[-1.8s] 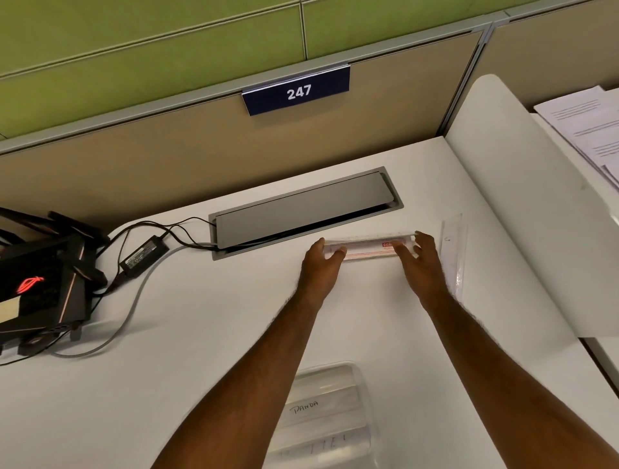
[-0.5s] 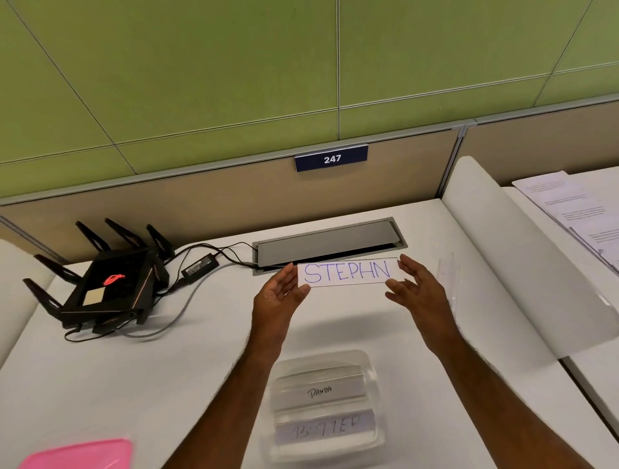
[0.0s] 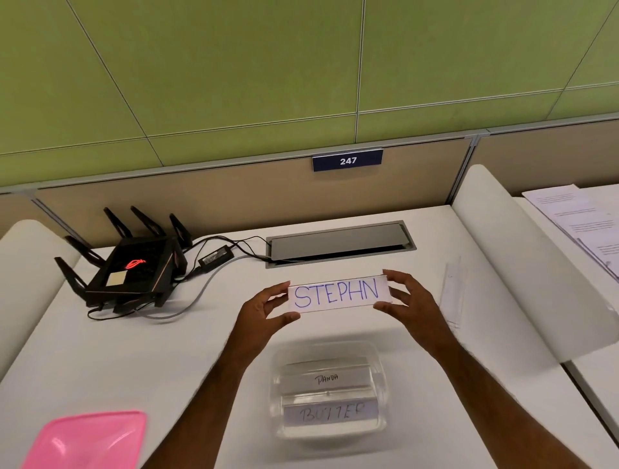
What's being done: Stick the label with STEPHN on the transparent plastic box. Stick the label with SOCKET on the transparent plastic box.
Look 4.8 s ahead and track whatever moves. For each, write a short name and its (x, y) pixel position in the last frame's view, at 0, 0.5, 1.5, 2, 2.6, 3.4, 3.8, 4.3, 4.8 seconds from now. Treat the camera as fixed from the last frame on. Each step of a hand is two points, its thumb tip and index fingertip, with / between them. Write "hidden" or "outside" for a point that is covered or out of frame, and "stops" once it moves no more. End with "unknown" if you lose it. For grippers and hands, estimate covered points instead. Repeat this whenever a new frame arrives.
STEPHN label in clear holder: (339, 293) (328, 302) (324, 342) (320, 371) (320, 381) (295, 405) stops
left hand: (299, 316)/(288, 283) (286, 332)/(274, 297) (282, 375)/(279, 345) (276, 392)/(275, 376) (276, 386)/(277, 384) (295, 380)/(295, 374) (359, 358)/(354, 335) (425, 336)/(416, 313) (454, 329)/(438, 305)
right hand: (376, 305)/(385, 272) (365, 317)/(374, 284) (356, 361)/(360, 333) (352, 372)/(353, 362) (367, 367)/(358, 377) (334, 366)/(332, 359) (387, 340)/(385, 326) (441, 296)/(446, 280) (456, 268)/(466, 254)

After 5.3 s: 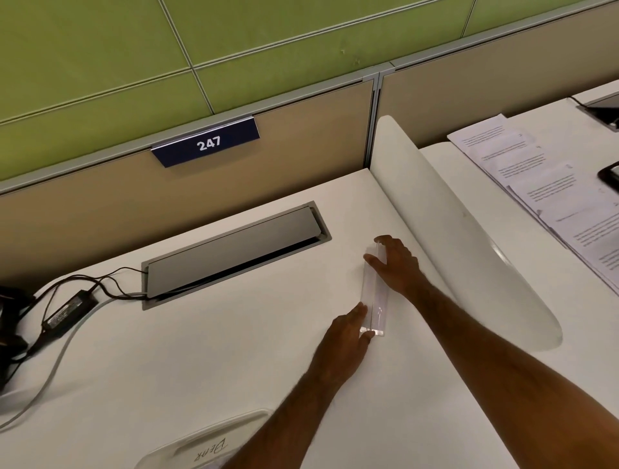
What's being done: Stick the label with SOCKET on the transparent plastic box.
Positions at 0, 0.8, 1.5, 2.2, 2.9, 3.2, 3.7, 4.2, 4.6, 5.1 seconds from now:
SOCKET label in clear holder: (374, 288) (361, 297) (306, 371) outside outside outside outside outside outside outside
left hand: (370, 330)/(361, 302) (370, 343)/(358, 312) (339, 416)/(320, 367) outside/(169, 408) outside/(123, 458) outside/(110, 462) outside/(117, 467) outside outside outside
right hand: (367, 256)/(376, 243) (364, 259)/(372, 240) (312, 308)/(319, 288) (215, 413)/(195, 419) (182, 467)/(183, 464) (208, 437)/(205, 465) outside/(211, 453) outside/(217, 443) outside/(225, 441) outside

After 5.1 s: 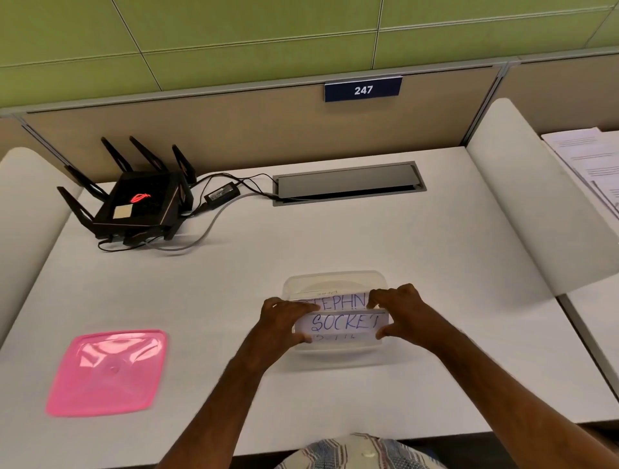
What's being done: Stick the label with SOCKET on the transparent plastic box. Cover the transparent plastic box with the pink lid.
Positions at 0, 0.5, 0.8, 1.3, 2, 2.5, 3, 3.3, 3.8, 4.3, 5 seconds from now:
SOCKET label in clear holder: (342, 323) (340, 338) (338, 348) (339, 344) (333, 343) stops
pink plastic lid: (109, 371) (109, 371) (109, 371) (109, 371) (109, 371) (109, 371) (109, 371) (109, 371) (31, 395) (34, 394) (45, 387)
left hand: (310, 342)/(314, 307) (307, 342)/(312, 325) (304, 345)/(308, 342) (311, 332)/(296, 313) (315, 321)/(316, 304) (244, 316)/(240, 297) (161, 344)/(144, 332) (112, 365)/(86, 361) (73, 394)/(44, 393) (66, 398)/(40, 400) (61, 408)/(59, 397)
right hand: (376, 339)/(373, 310) (372, 342)/(368, 322) (365, 340)/(361, 325) (364, 339)/(362, 325) (357, 314)/(360, 296) (314, 295)/(323, 267) (252, 304)/(260, 278) (207, 335)/(217, 308) (137, 393)/(162, 368) (141, 386)/(161, 365) (176, 370)/(183, 357)

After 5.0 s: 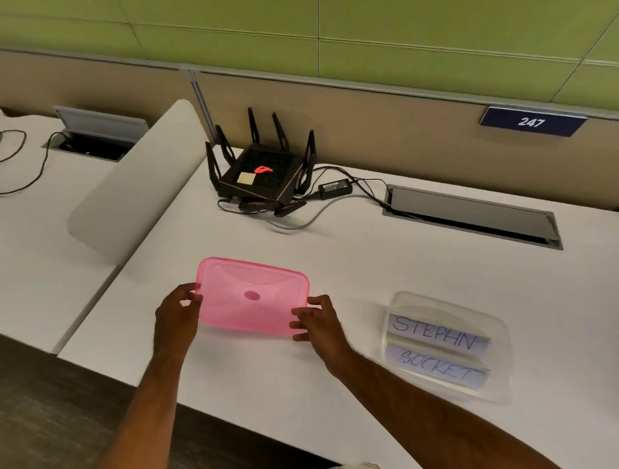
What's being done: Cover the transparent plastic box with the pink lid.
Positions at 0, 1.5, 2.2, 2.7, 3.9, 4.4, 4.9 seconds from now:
pink plastic lid: (252, 296) (495, 293) (522, 345) (532, 351) (524, 353) (532, 356) (529, 350)
left hand: (200, 298)/(201, 289) (381, 253)/(387, 237) (413, 282)/(414, 271) (422, 286)/(427, 281) (424, 287)/(430, 284) (436, 288)/(442, 284) (437, 286)/(441, 280)
right hand: (300, 314)/(306, 305) (518, 310)/(515, 291) (547, 360)/(555, 338) (557, 367)/(564, 345) (529, 328)/(545, 306) (527, 338)/(549, 315) (527, 337)/(547, 314)

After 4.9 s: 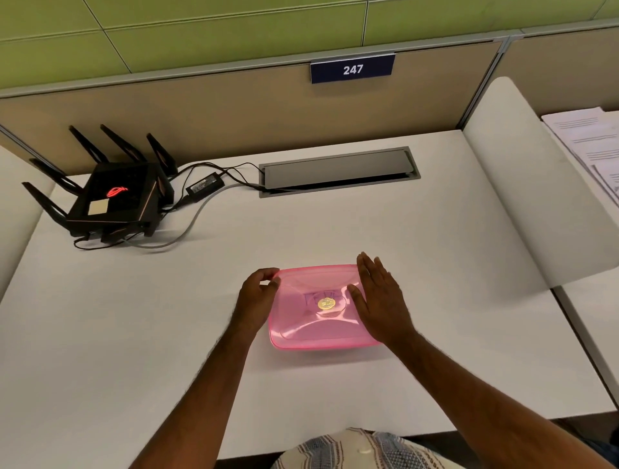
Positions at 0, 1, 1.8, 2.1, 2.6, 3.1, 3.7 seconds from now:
pink plastic lid: (327, 306) (327, 312) (327, 314) (327, 317) (327, 307) (327, 311) (333, 292)
transparent plastic box: (328, 317) (328, 317) (328, 317) (328, 317) (329, 317) (329, 321) (335, 304)
left hand: (277, 279)/(279, 271) (285, 344)/(271, 352) (275, 308)/(267, 330) (279, 285)/(277, 290) (280, 296)/(272, 291) (285, 330)/(282, 309) (294, 310)/(292, 294)
right hand: (355, 285)/(364, 258) (353, 291)/(361, 262) (358, 285)/(366, 265) (369, 273)/(367, 285) (367, 283)/(365, 278) (369, 314)/(367, 295) (374, 293)/(372, 277)

